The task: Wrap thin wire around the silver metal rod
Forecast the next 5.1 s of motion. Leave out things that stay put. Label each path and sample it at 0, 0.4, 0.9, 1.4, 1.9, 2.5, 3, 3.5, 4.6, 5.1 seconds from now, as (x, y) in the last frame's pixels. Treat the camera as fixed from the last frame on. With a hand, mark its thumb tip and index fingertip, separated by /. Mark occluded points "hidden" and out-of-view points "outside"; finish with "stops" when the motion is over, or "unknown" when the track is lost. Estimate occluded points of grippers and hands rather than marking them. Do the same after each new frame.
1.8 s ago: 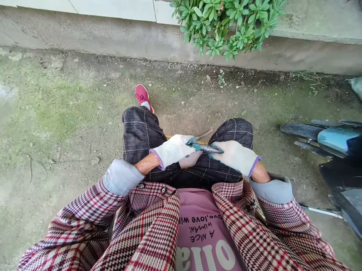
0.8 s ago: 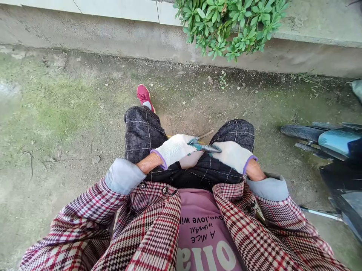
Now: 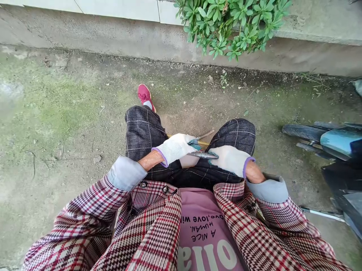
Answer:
silver-grey rod: (207, 156) (221, 137) (209, 155) (216, 138) (216, 135) (188, 145) (179, 160) (234, 123) (232, 129) (206, 157)
thin silver wire: (203, 154) (217, 134) (206, 153) (213, 136) (214, 136) (186, 144) (178, 159) (232, 121) (224, 134) (202, 156)
left hand: (198, 147)/(194, 150) (202, 151)/(200, 152) (199, 152)/(196, 152) (206, 151)/(202, 151) unknown
right hand: (208, 159)/(208, 159) (219, 147)/(218, 147) (214, 160)/(217, 161) (212, 144)/(211, 146) (202, 141)/(205, 139) (186, 147)/(185, 140) (177, 164)/(172, 159) (218, 128)/(217, 130) (228, 137)/(232, 135) (210, 156)/(216, 158)

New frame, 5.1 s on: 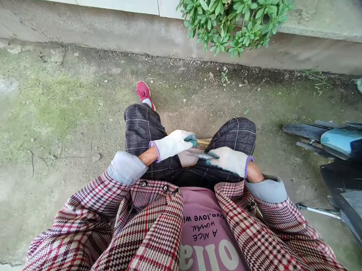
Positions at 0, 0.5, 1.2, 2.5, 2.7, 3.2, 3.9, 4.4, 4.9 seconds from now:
silver-grey rod: (206, 157) (213, 151) (221, 133) (206, 164) (207, 157) (223, 137) (223, 135) (208, 152) (213, 139)
thin silver wire: (203, 155) (212, 151) (218, 133) (203, 162) (204, 156) (219, 134) (218, 135) (204, 152) (209, 138)
left hand: (196, 146)/(194, 148) (198, 145)/(195, 145) (206, 150)/(209, 146) (199, 155)/(199, 157) (200, 156)/(199, 156) (203, 150)/(202, 152) (203, 150)/(206, 152) (196, 147)/(198, 147) (198, 143)/(200, 145)
right hand: (210, 156)/(216, 157) (214, 161)/(214, 161) (217, 140)/(223, 146) (212, 168)/(213, 169) (208, 161)/(210, 164) (220, 144)/(218, 147) (219, 141)/(224, 145) (209, 158)/(214, 161) (213, 146)/(219, 150)

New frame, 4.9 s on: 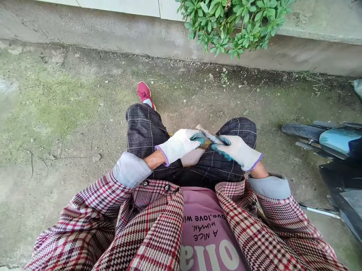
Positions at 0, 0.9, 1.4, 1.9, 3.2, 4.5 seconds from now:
silver-grey rod: (214, 139) (225, 123) (208, 147) (209, 148) (205, 155) (211, 137)
thin silver wire: (210, 138) (220, 119) (204, 146) (207, 148) (202, 154) (206, 136)
left hand: (200, 142)/(201, 145) (204, 134)/(204, 134) (195, 139)/(195, 140) (202, 146)/(199, 146) (195, 142)/(195, 144) (195, 140)/(197, 143)
right hand: (214, 146)/(220, 149) (228, 134)/(219, 136) (215, 153)/(216, 155) (216, 157)/(213, 161) (215, 162)/(213, 162) (218, 144)/(218, 146)

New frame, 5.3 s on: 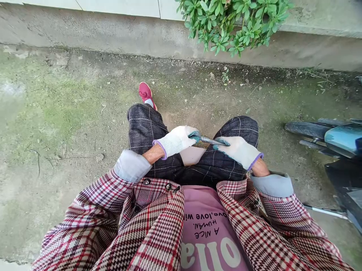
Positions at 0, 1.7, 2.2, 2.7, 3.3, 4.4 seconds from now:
silver-grey rod: (210, 141) (204, 159) (214, 129) (209, 143) (203, 160) (211, 138)
thin silver wire: (206, 140) (199, 157) (210, 126) (198, 161) (200, 157) (207, 138)
left hand: (195, 139)/(196, 141) (194, 137)/(195, 139) (198, 140)/(202, 142) (191, 133)/(195, 135) (195, 139)/(196, 141) (196, 140)/(198, 142)
right hand: (216, 147)/(216, 149) (214, 163)/(212, 161) (220, 138)/(217, 140) unknown

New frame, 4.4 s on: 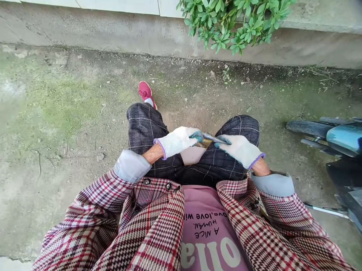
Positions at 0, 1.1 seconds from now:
silver-grey rod: (212, 138) (215, 129)
thin silver wire: (207, 137) (212, 127)

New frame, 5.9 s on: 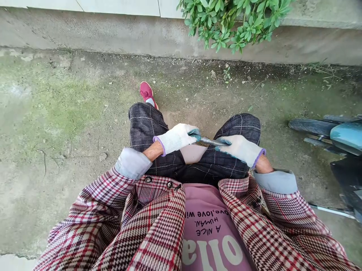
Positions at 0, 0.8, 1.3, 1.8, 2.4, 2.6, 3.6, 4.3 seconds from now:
silver-grey rod: hidden (212, 134) (204, 154) (213, 130) (212, 132) (211, 133) (211, 140) (212, 142)
thin silver wire: (206, 141) (208, 133) (201, 153) (209, 128) (206, 140) (207, 132) (206, 138) (209, 142)

